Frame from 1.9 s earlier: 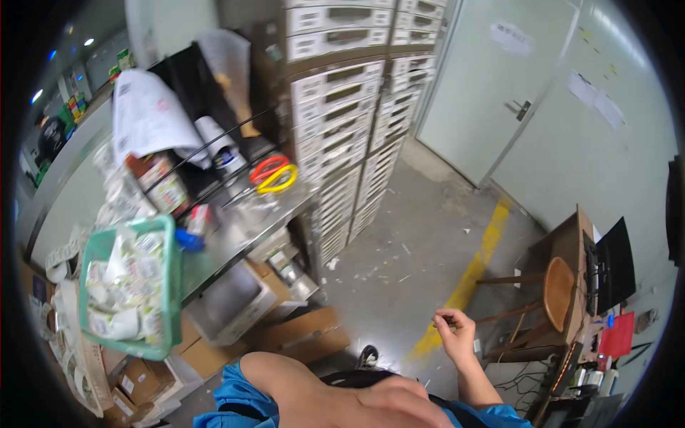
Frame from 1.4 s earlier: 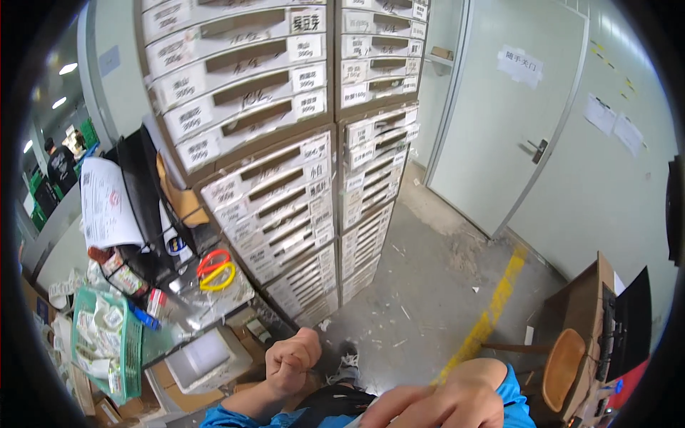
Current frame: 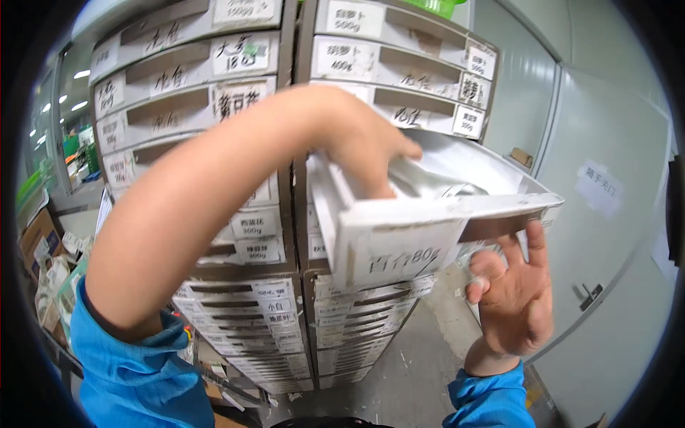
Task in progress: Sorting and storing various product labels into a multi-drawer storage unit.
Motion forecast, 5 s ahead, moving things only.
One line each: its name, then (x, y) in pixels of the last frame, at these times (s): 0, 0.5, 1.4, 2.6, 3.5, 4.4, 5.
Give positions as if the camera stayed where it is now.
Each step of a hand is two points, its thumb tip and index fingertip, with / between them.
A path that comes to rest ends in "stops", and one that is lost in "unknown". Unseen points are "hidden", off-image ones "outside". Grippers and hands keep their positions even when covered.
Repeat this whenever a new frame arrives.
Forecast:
green QR label sheet: (433, 184) (454, 108) (459, 114) (510, 147) (503, 169) (417, 159) hidden
small torn-off label piece: hidden hidden hidden hidden (523, 108) (537, 343) (251, 405)
left hand: (378, 192)/(398, 143) (403, 116)/(397, 112) (438, 88)/(441, 81) (482, 117)/(472, 98) (509, 121)/(487, 110) (433, 100)/(417, 95) (252, 414)/(246, 408)
right hand: (540, 298)/(530, 205) (477, 126)/(476, 103) (458, 90)/(452, 84) (513, 103)/(515, 100) (530, 117)/(525, 113) (548, 345)/(533, 324) (259, 413)/(250, 404)

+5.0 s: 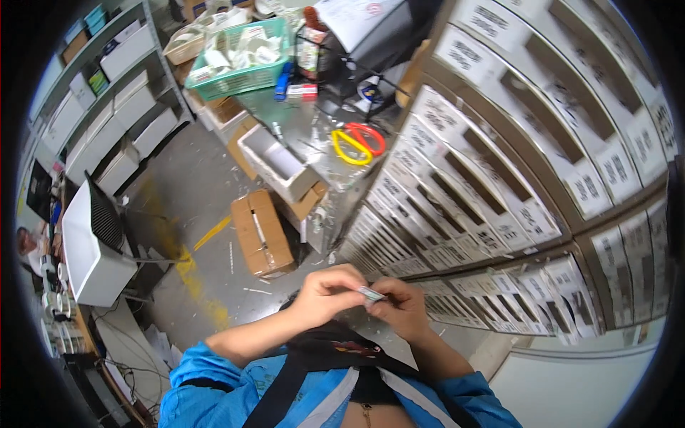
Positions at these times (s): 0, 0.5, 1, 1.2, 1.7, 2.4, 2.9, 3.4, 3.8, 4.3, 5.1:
left hand: (360, 301)/(360, 290) (274, 287)/(276, 282) (272, 278)/(273, 278) (275, 283)/(272, 283) (292, 277)/(292, 276) (279, 276)/(283, 275) (286, 205)/(285, 166) unknown
right hand: (371, 309)/(372, 293) (327, 255)/(332, 245) (317, 264)/(326, 254) (324, 262)/(333, 252) (312, 259)/(322, 247) unknown

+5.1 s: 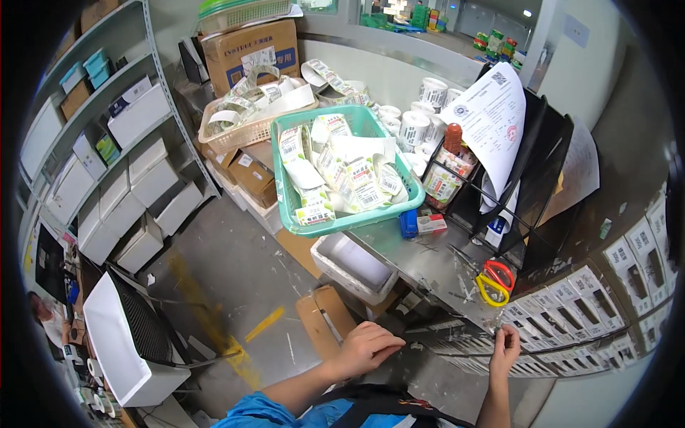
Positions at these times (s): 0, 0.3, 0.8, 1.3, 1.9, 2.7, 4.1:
white shallow drawer with worn labels: (557, 319) (557, 319) (557, 319) (557, 319) (557, 319) (545, 332) (545, 378)
left hand: (399, 348)/(402, 343) (389, 352)/(392, 346) (381, 348)/(395, 344) (436, 405)/(444, 398) outside/(447, 427) outside (521, 364)/(540, 353)
right hand: (501, 332)/(502, 330) (498, 325)/(499, 324) (482, 333)/(487, 327) (496, 355)/(489, 359) (494, 342)/(494, 337) (546, 322)/(544, 318) (552, 383)/(565, 366)

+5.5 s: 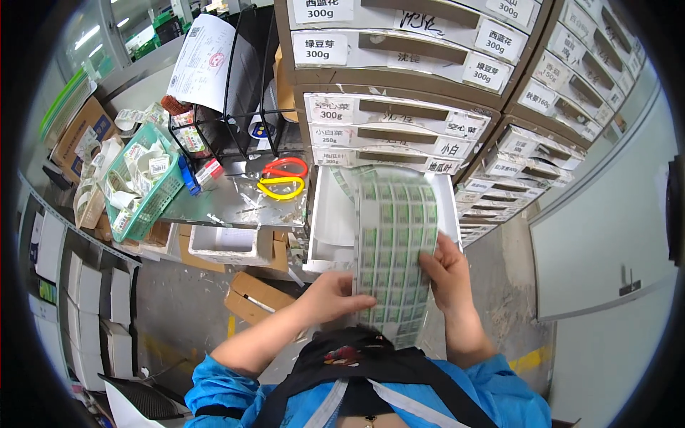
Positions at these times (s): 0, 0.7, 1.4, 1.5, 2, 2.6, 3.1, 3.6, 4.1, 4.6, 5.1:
large green QR label sheet: (394, 257) (312, 238) (272, 266) (276, 272) (287, 276) (285, 277) (241, 316) (217, 320) (206, 346) (133, 318) (99, 261)
narrow green label strip: hidden (376, 210) (396, 196) (399, 197) (406, 222) (432, 218) (424, 228) (155, 315) (181, 342) (103, 329) (76, 273)
left hand: (371, 310)/(378, 290) (306, 319)/(303, 283) (283, 297)/(280, 280) (283, 297)/(281, 281) (283, 292)/(283, 272) (285, 297)/(284, 278) (243, 325)/(245, 310) (220, 330)/(227, 317) (208, 361)/(215, 348) (135, 335)/(141, 331) (96, 267)/(94, 254)
right hand: (420, 260)/(415, 235) (343, 275)/(343, 253) (419, 199)/(432, 181) (435, 198)/(445, 196) (449, 214)/(445, 227) (454, 212)/(456, 193) (471, 218)/(481, 182) (236, 343)/(215, 347) (211, 361)/(200, 358) (124, 329)/(119, 318) (127, 212)/(126, 202)

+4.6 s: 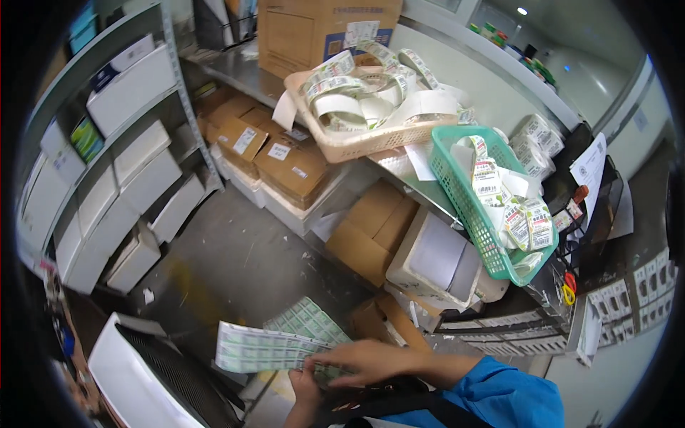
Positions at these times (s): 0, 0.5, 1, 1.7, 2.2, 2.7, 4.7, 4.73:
large green QR label sheet: (305, 326) (322, 229) (349, 191) (352, 163) (306, 169) (293, 129) (317, 160) (321, 160)
narrow green label strip: (268, 349) (280, 234) (299, 165) (266, 140) (244, 201) (216, 181) (244, 170) (247, 168)
beige basket of label rolls: (369, 107) (369, 107) (352, 95) (350, 83) (371, 107) (388, 114) (388, 46) (388, 46)
white paper form: (420, 163) (409, 157) (413, 162) (418, 168) (415, 164) (476, 153) (463, 44) (470, 18)
left hand: (309, 357)/(312, 349) (295, 229)/(308, 207) (308, 184)/(318, 177) (292, 158)/(304, 149) (271, 158)/(278, 153) (253, 158)/(262, 153) (283, 191)/(303, 186) (288, 193)/(308, 188)
right hand: (340, 366)/(324, 343) (405, 193)/(412, 181) (423, 187)/(424, 176) (433, 169)/(428, 168) (397, 200)/(398, 193) (500, 176)/(501, 175) (474, 91)/(469, 75) (505, 59)/(505, 48)

